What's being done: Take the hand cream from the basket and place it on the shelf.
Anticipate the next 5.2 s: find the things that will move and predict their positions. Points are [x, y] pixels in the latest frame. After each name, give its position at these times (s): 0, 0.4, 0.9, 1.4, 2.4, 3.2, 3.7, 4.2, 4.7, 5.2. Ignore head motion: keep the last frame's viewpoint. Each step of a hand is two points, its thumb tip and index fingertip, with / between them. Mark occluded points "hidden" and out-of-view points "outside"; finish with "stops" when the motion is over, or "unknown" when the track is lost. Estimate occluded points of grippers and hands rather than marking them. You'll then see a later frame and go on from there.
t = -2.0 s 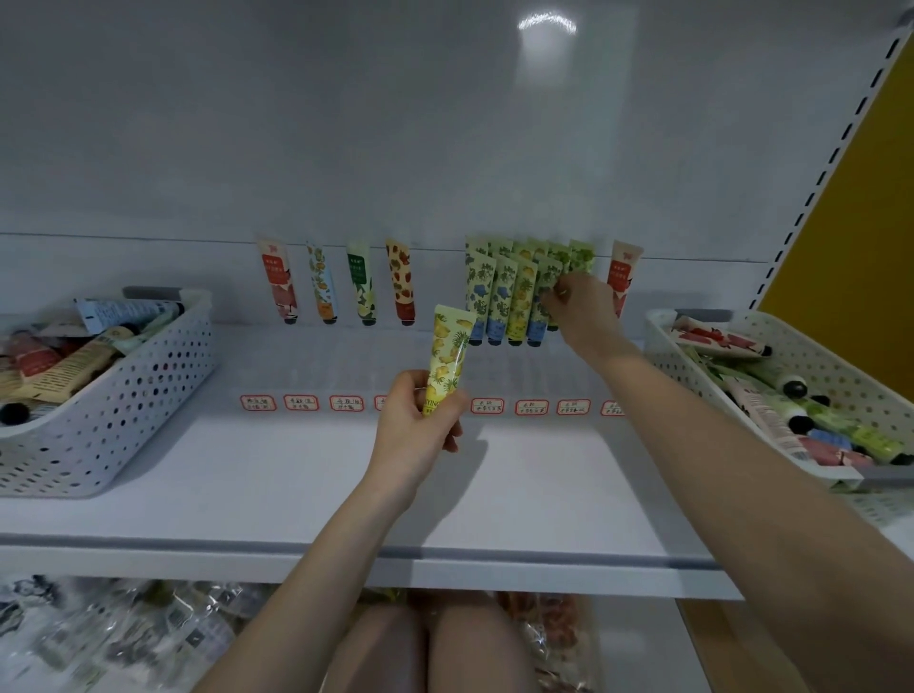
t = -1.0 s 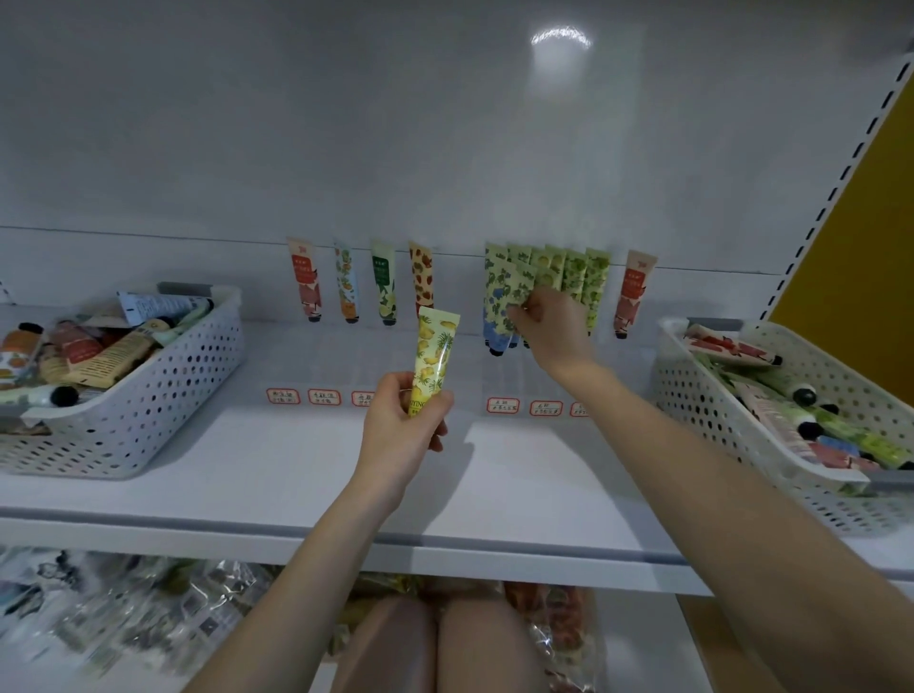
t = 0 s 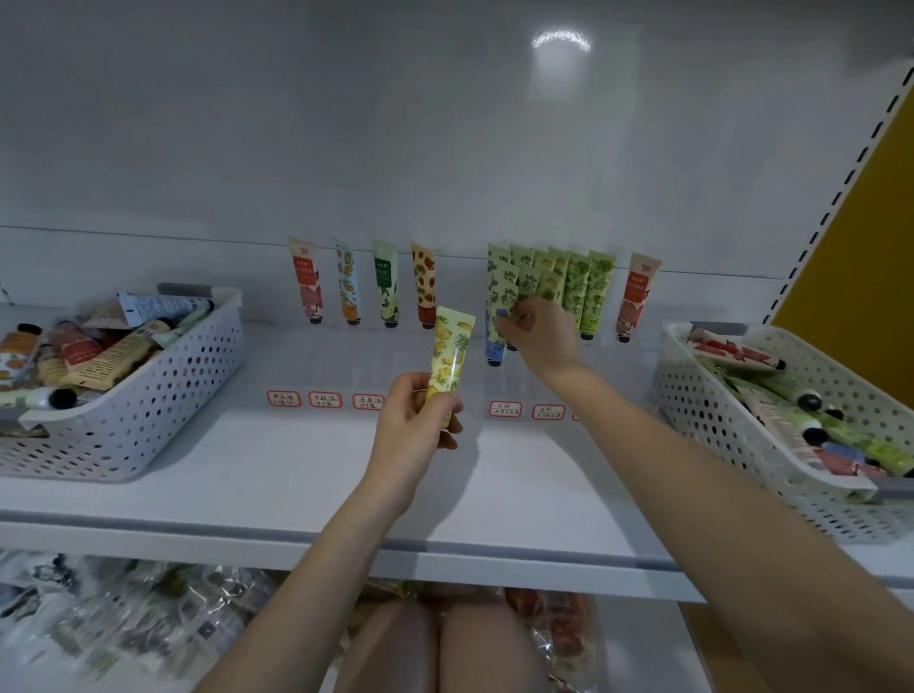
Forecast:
yellow-green hand cream tube: [447, 359] [476, 343] [602, 331] [566, 305] stops
green leaf-print hand cream tube: hidden hidden hidden hidden hidden hidden hidden hidden [798, 399] [825, 268]
yellow-green hand cream tube: hidden hidden hidden hidden hidden hidden hidden [762, 414] [762, 405] [803, 359]
left hand: [453, 391]/[449, 379] [475, 376]/[477, 362] [522, 442]/[507, 423] [511, 453]/[488, 462] [513, 450]/[492, 460] [752, 398]/[725, 392] [833, 358]/[785, 353] [840, 397]/[778, 373] [831, 392]/[797, 384] [869, 295]/[856, 291]
right hand: [499, 316]/[513, 339] [514, 317]/[507, 332] [604, 319]/[606, 337] [568, 297]/[583, 318] [566, 307]/[573, 327] [875, 345]/[873, 347] [857, 430]/[868, 432] [847, 438]/[856, 434] [828, 444]/[883, 448] [837, 429]/[856, 419]

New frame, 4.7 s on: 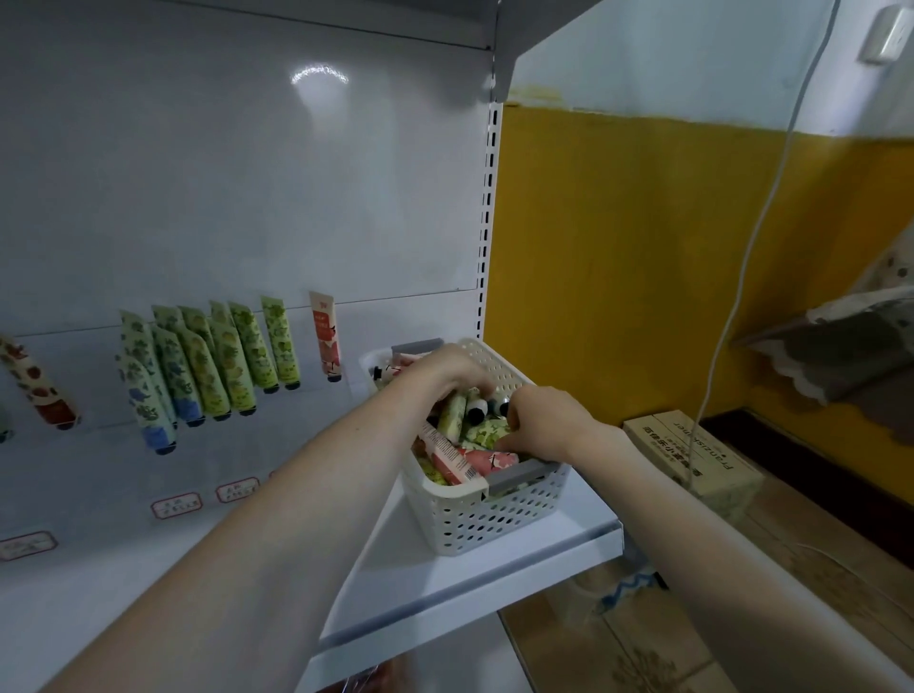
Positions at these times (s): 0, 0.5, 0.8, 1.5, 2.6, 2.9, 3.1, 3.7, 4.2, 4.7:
green leaf-print hand cream tube: hidden [488, 416] [471, 366] outside [226, 344] [210, 366] [218, 369] [215, 372] [75, 400] [75, 400]
green leaf-print hand cream tube: [476, 402] [442, 285] [362, 273] outside outside [7, 493] [18, 491] [9, 494] outside [42, 467]
yellow-green hand cream tube: [453, 414] [450, 370] [382, 376] outside [42, 598] [44, 594] [49, 594] [34, 601] outside outside
left hand: [494, 389]/[474, 387] [480, 303]/[470, 301] [408, 279]/[399, 272] outside [59, 463]/[56, 467] [68, 462]/[66, 467] [78, 460]/[78, 461] [76, 464]/[70, 456] [91, 466]/[45, 457] [99, 506]/[79, 498]
right hand: [494, 439]/[521, 434] [491, 426]/[510, 410] [465, 361]/[484, 339] outside [276, 336]/[294, 357] [264, 358]/[273, 373] [266, 357]/[284, 372] [262, 359]/[269, 375] [158, 351]/[160, 370] [117, 385]/[118, 394]

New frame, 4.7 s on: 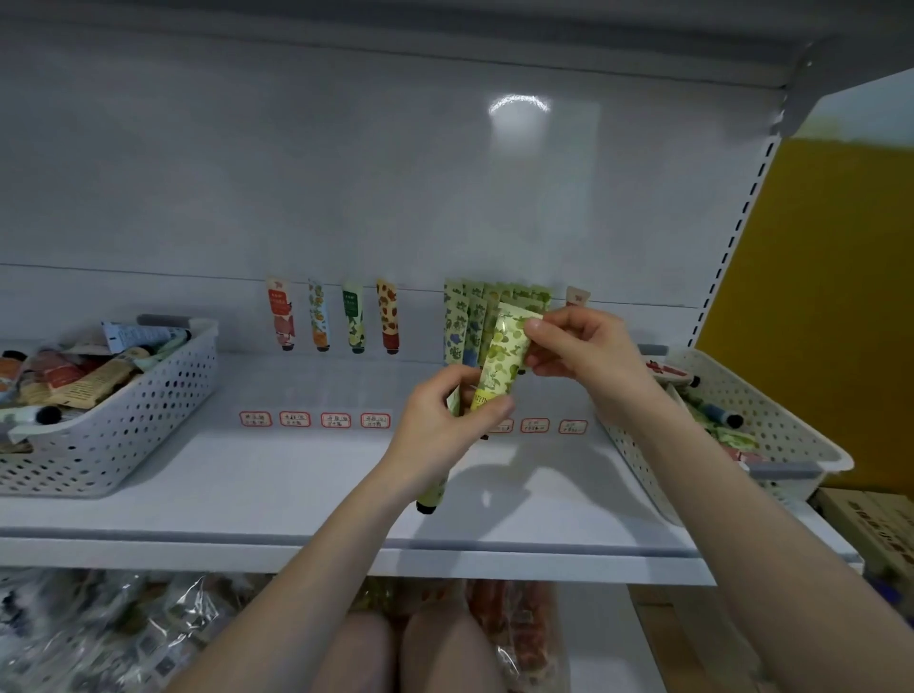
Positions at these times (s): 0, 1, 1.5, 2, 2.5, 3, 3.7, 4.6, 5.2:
green leaf-print hand cream tube: [501, 360] [561, 314] [543, 337] stops
yellow-green hand cream tube: [434, 479] [442, 420] [446, 402] [441, 397] [446, 385] [482, 382] [489, 402] [536, 344] [487, 343]
left hand: [511, 393]/[501, 386] [452, 382]/[446, 369] [454, 374]/[452, 355] [453, 373]/[455, 353] [451, 360]/[449, 341] [476, 344]/[473, 332] [474, 330]/[474, 321] [451, 461]/[437, 470] [449, 459]/[433, 470]
right hand: [522, 323]/[525, 328] [563, 308]/[565, 321] [549, 319]/[555, 333] [545, 317]/[556, 331] [547, 324]/[557, 329] [523, 364]/[519, 365] [500, 407]/[469, 407] [523, 346]/[538, 343] [486, 345]/[499, 353]

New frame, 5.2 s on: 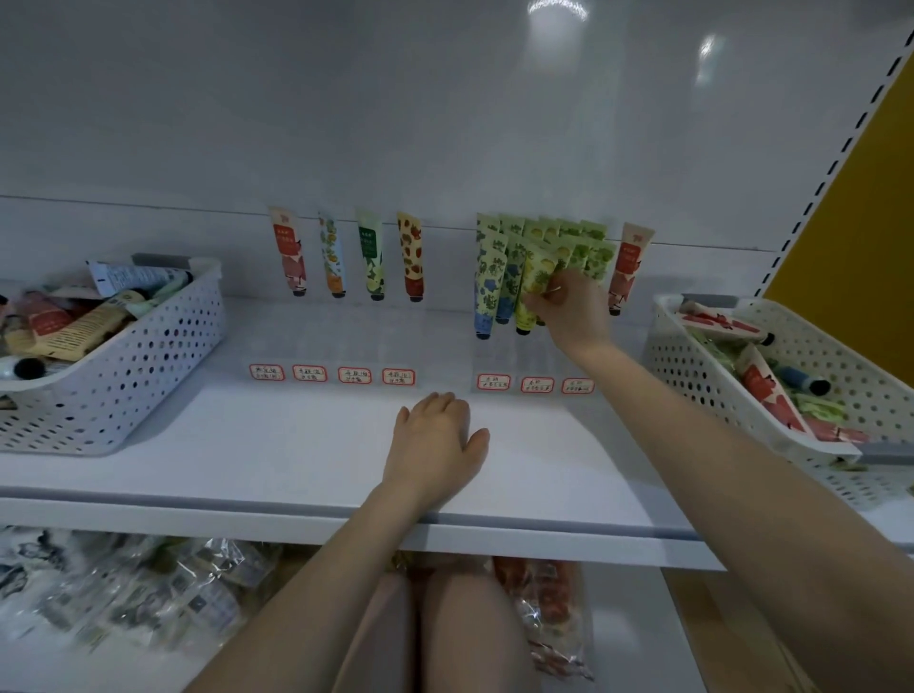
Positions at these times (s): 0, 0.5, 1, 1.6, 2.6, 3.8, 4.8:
left hand: [482, 422]/[464, 434] [482, 420]/[466, 427] [482, 419]/[467, 429] [483, 420]/[465, 436] [483, 421]/[464, 439] [838, 382]/[764, 396] [789, 406]/[754, 367]
right hand: [527, 292]/[542, 303] [531, 296]/[543, 310] [533, 296]/[543, 307] [530, 302]/[544, 305] [534, 296]/[542, 305] [856, 360]/[866, 377] [805, 410]/[834, 408]

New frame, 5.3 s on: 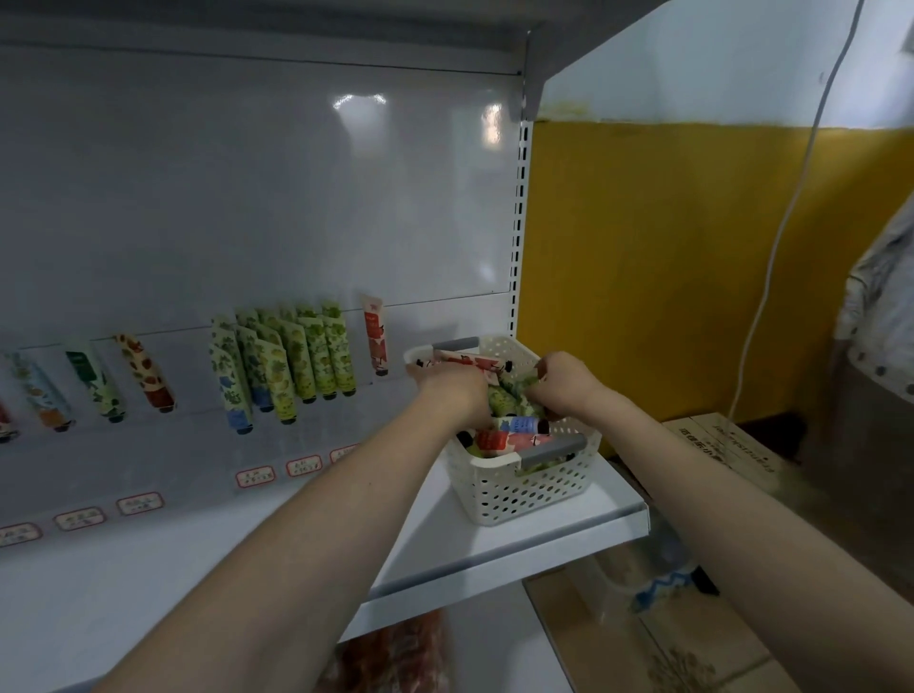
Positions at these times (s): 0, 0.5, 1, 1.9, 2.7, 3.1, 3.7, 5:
green leaf-print hand cream tube: [528, 383] [548, 378] [556, 372] [430, 335] [123, 493] [280, 381] [275, 369] [263, 394]
yellow-green hand cream tube: hidden hidden [472, 434] [359, 423] [185, 592] [177, 523] [178, 505] [158, 464]
pink and red hand cream tube: hidden hidden hidden [323, 347] [148, 505] [106, 477] [119, 461] [51, 452]
left hand: [474, 407]/[466, 411] [471, 414]/[458, 393] [488, 403]/[484, 389] [382, 355]/[359, 347] [227, 511]/[188, 504] [186, 476]/[147, 458] [196, 455]/[160, 446] [137, 424]/[100, 420]
right hand: [531, 390]/[529, 392] [547, 350]/[554, 332] [553, 344]/[564, 326] [470, 289]/[483, 275] [242, 452]/[250, 436] [347, 364]/[352, 367] [330, 358]/[339, 370] [330, 370]/[345, 370]

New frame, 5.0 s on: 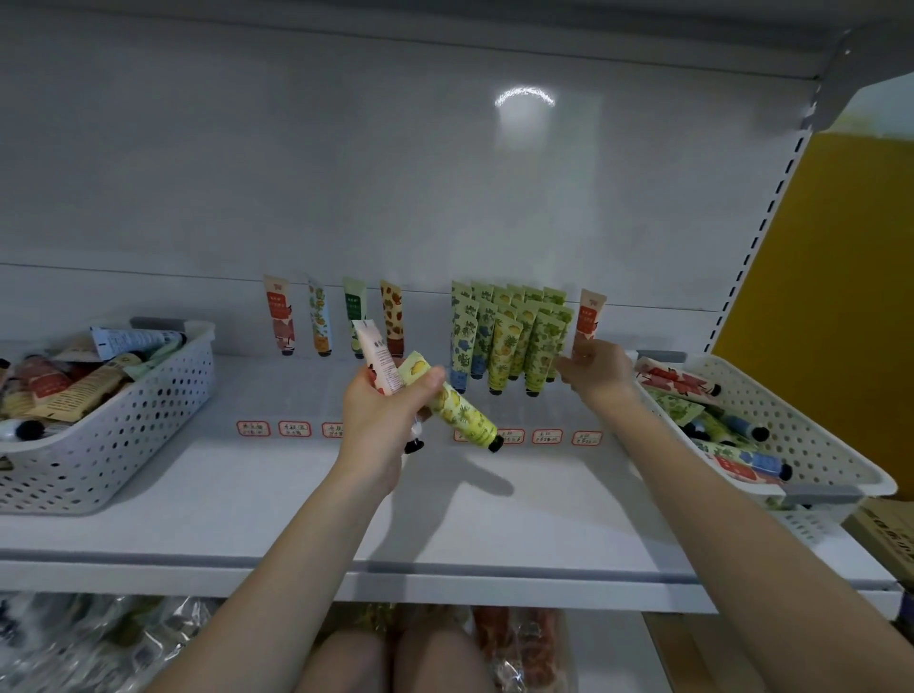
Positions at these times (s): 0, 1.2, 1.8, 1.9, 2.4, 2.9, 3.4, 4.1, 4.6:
yellow-green hand cream tube: [453, 404] [474, 432] [533, 346] [526, 348] [521, 349] [517, 352] [520, 353] [521, 353] [517, 360]
pink and red hand cream tube: [384, 374] [403, 393] [386, 415] [385, 414] [393, 415] [388, 418] [386, 419] [386, 418] [380, 413]
left hand: [441, 367]/[419, 357] [452, 390]/[438, 377] [420, 399]/[410, 410] [416, 400]/[409, 409] [423, 403]/[417, 409] [418, 407]/[413, 412] [416, 410]/[412, 416] [417, 409]/[412, 414] [411, 402]/[406, 407]
right hand: [553, 355]/[563, 358] [480, 457]/[478, 433] [526, 364]/[534, 373] [523, 364]/[532, 369] [523, 365]/[527, 371] [522, 345]/[526, 355] [530, 345]/[534, 354] [529, 347]/[533, 358] [511, 319]/[509, 328]

